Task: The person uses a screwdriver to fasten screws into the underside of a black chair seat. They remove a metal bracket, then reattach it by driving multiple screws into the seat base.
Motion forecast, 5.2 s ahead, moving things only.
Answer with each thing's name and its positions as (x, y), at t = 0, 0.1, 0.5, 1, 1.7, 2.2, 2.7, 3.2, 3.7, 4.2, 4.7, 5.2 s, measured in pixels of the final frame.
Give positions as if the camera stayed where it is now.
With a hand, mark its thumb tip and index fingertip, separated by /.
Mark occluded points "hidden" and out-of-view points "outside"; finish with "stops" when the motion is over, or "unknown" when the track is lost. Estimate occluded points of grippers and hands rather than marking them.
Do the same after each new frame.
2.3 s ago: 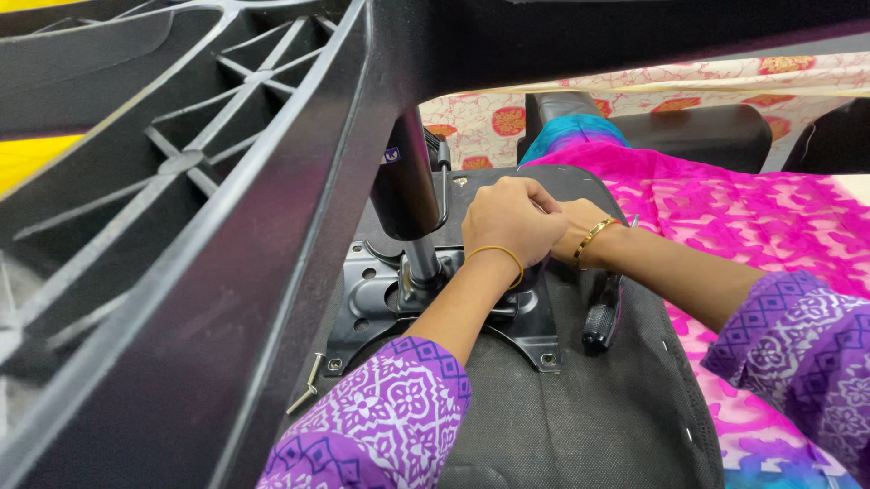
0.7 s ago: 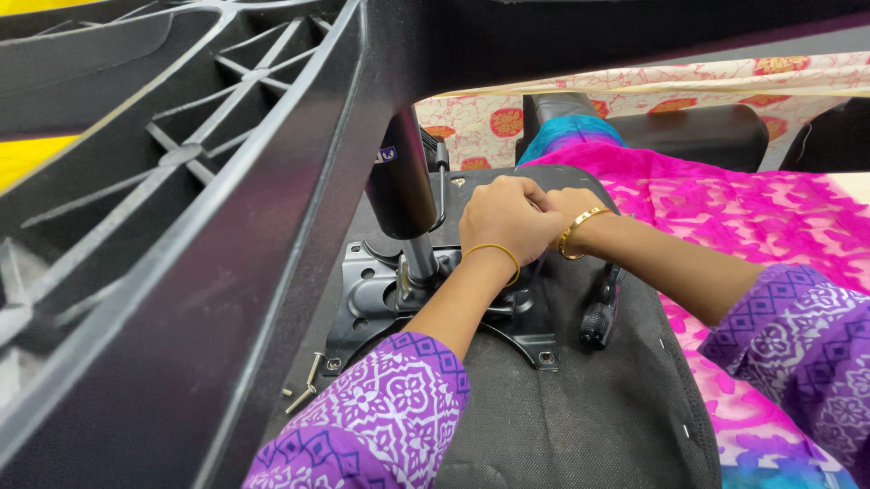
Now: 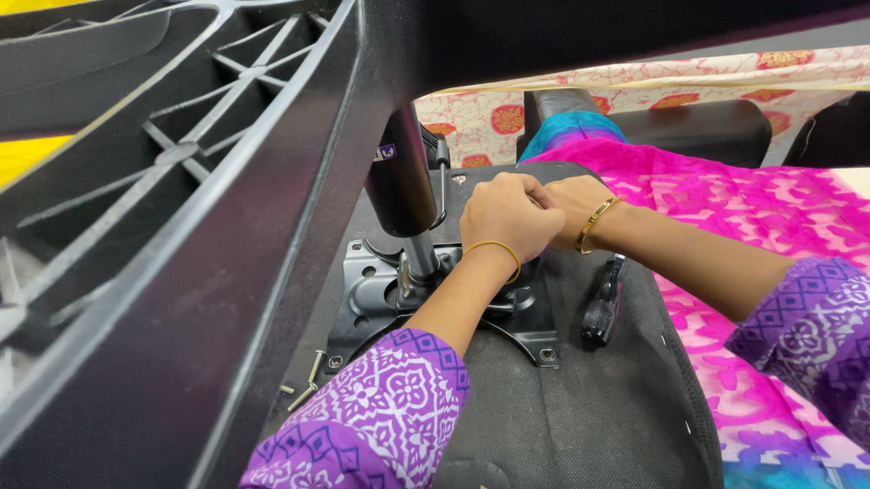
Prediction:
right hand: (545, 229)/(552, 224) (546, 227)/(556, 223) (547, 230)/(550, 225) (533, 224)/(530, 217) (537, 228)/(521, 220) (541, 234)/(537, 227) (539, 230)/(519, 216) (536, 233)/(531, 225) (537, 232)/(511, 217) (542, 230)/(541, 224) (531, 232)/(508, 223) (546, 239)/(545, 231)

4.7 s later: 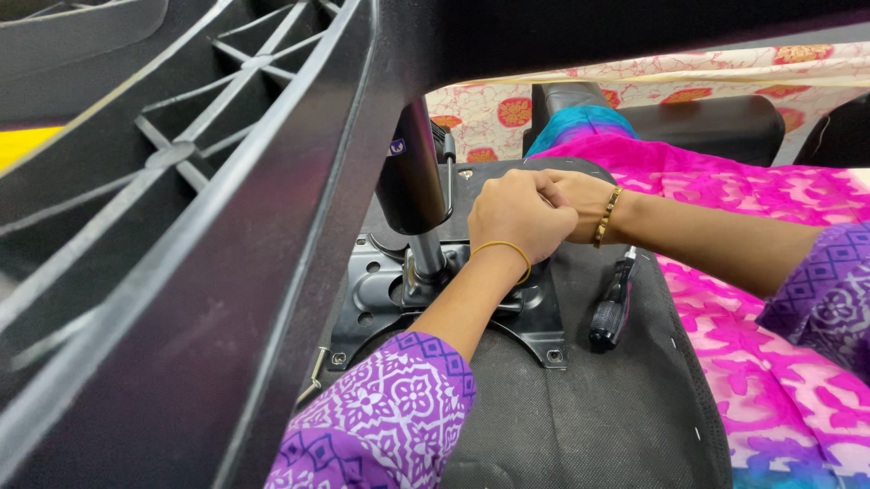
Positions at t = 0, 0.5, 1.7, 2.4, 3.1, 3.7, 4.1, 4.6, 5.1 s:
left hand: (556, 210)/(560, 210) (558, 208)/(558, 207) (556, 213)/(556, 209) (562, 209)/(559, 209) (536, 218)/(511, 194) (529, 240)/(513, 220) (536, 239)/(519, 220) (537, 245)/(528, 231) (525, 233)/(526, 222)
right hand: (537, 228)/(514, 219) (553, 236)/(552, 227) (551, 226)/(543, 217) (557, 243)/(569, 211) (580, 348)/(602, 285) stops

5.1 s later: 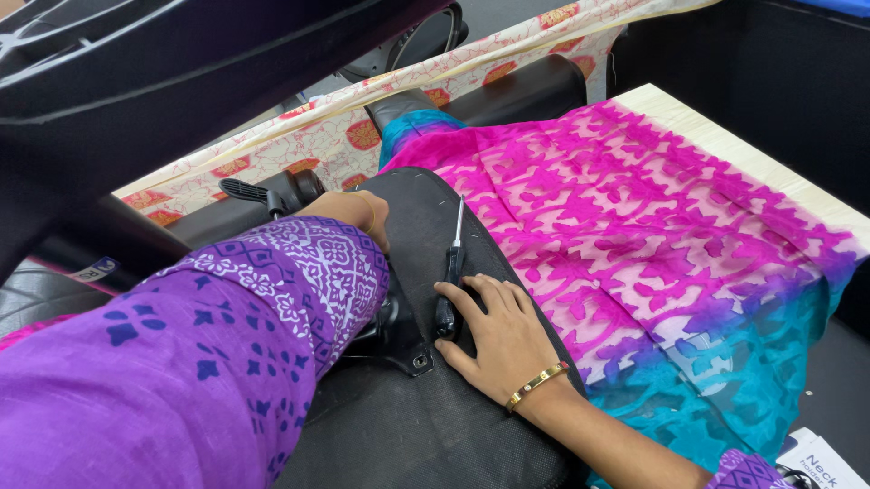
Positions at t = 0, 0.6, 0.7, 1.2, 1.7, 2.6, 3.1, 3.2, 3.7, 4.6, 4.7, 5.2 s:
black-handled screwdriver: (451, 270) (451, 270) (451, 270) (451, 270) (451, 270) (451, 270) (451, 270) (451, 270) (451, 270) (444, 293) (447, 295) (450, 452)
left hand: (376, 255)/(377, 243) (374, 253)/(379, 245) (377, 256)/(379, 245) (381, 260)/(371, 245) (373, 259)/(375, 244) (378, 253)/(381, 236) (369, 257)/(353, 242) (371, 257)/(351, 242) (397, 189)/(380, 192) outside/(284, 485) outside/(278, 488) outside/(289, 464)
right hand: (441, 346)/(442, 282) (442, 345)/(441, 283) (441, 344)/(441, 282) (440, 343)/(444, 281) (441, 343)/(442, 280) (440, 341)/(443, 281) (442, 343)/(444, 282) (441, 344)/(443, 283) (439, 341)/(441, 279) (444, 351)/(440, 295) (450, 350)/(445, 298) outside/(497, 452)

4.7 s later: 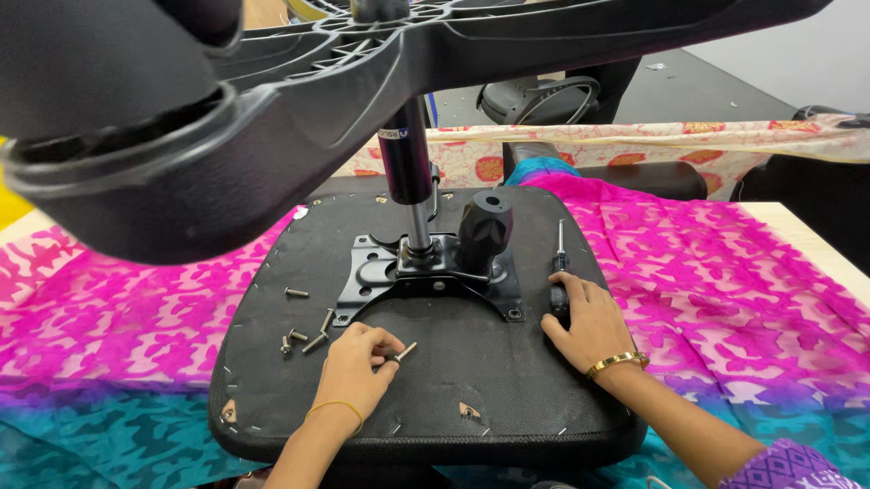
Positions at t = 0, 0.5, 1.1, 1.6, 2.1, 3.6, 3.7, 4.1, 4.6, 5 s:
black chair base with gas cylinder and metal bracket: (405, 155) (405, 155) (405, 155) (391, 196) (393, 144) (776, 242) (774, 243) (740, 299) (674, 284) (674, 284)
black-handled screwdriver: (560, 277) (535, 375) (415, 348) (428, 361) (428, 361) (428, 361) (428, 361) (428, 361) (428, 361) (434, 340)
left hand: (395, 366)/(400, 352) (420, 370)/(410, 341) (423, 376)/(411, 332) (429, 356)/(415, 302) (422, 382)/(420, 316) (428, 400)/(442, 352) (429, 400)/(443, 353) (425, 394)/(440, 347) (422, 381)/(433, 327) (365, 359)/(352, 298)
right hand: (548, 317)/(557, 278) (550, 418)/(573, 388) (428, 378)/(430, 356) (389, 214)/(398, 180) (369, 142)/(381, 133) (684, 210)/(719, 207) (681, 210)/(718, 206) (645, 219)/(691, 208) (622, 255)/(692, 230) (421, 366)/(427, 315)

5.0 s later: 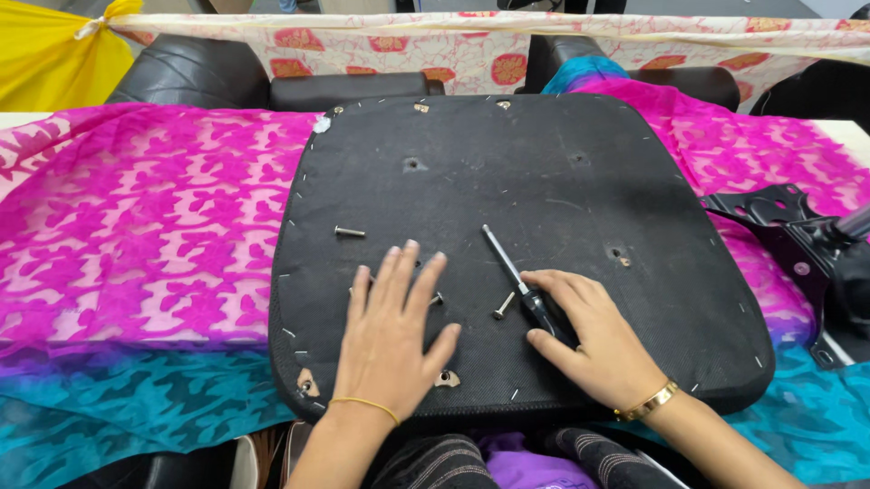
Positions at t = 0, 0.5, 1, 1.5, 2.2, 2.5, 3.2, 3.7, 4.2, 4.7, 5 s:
black chair seat: (510, 231) (510, 231) (510, 231) (510, 231) (493, 232) (500, 235) (508, 207) (508, 217) (480, 219) (468, 233) (473, 235)
black-handled screwdriver: (534, 303) (536, 292) (529, 290) (524, 284) (562, 225) stops
silver screw: (349, 232) (368, 227) (440, 250) (504, 271) (587, 207) stops
silver screw: (504, 304) (504, 304) (518, 271) (592, 197) stops
left hand: (453, 330)/(431, 257) (423, 274)/(379, 211) (502, 282)/(499, 259) (466, 253)/(462, 245) (305, 213)/(268, 217) (314, 202)/(281, 230) (282, 214)/(282, 262) (334, 298)/(302, 349) (263, 179)/(230, 160) (288, 161)/(251, 188) (272, 178)/(224, 215)
right hand: (527, 337)/(523, 273) (532, 312)/(531, 261) (531, 296)/(533, 257) (534, 280)/(537, 253) (695, 267)/(736, 257) (671, 224)/(699, 245) (642, 150)/(682, 176) (581, 142)/(602, 144) (699, 250)/(753, 269) (586, 300)/(596, 324) (625, 310)/(643, 340)

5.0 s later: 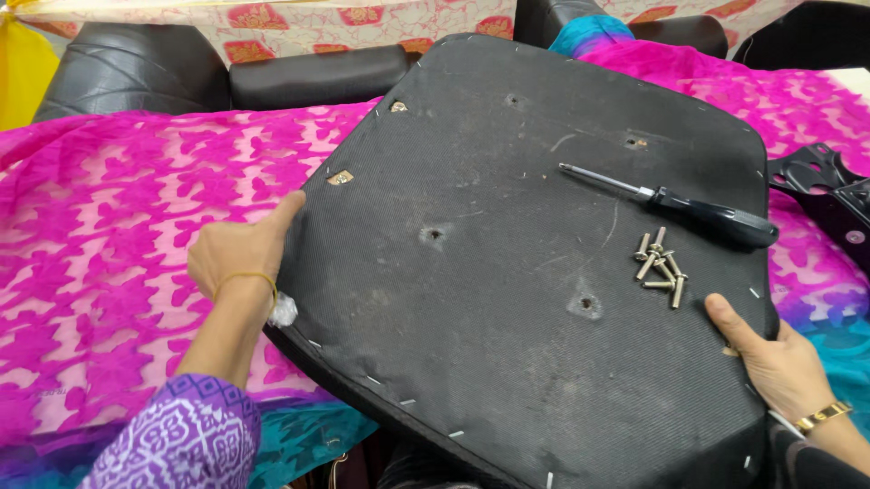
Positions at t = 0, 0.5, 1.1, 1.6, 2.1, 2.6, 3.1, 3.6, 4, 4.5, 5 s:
black chair seat: (544, 244) (562, 248) (570, 234) stops
black-handled screwdriver: (676, 204) (676, 204) (676, 204) (627, 153) hidden (397, 466) (371, 463) (348, 464) (365, 477) (371, 439) (368, 438)
left hand: (301, 201)/(245, 250) (371, 360)/(332, 379) (369, 322)/(310, 299) (330, 368)/(324, 329) (376, 417)/(345, 369) (419, 464)/(385, 436) (404, 449)/(381, 425) (400, 452)/(373, 443) (404, 451)/(370, 439) (405, 448)/(372, 433) (398, 441)/(368, 438)
right hand: (715, 311)/(729, 339) (724, 232)/(727, 234) (691, 169)/(729, 121) (640, 142)/(637, 113) (524, 213)/(542, 147) (365, 475)/(347, 291) outside/(306, 327) outside/(281, 356) outside/(297, 338) outside/(327, 322) outside/(309, 347)

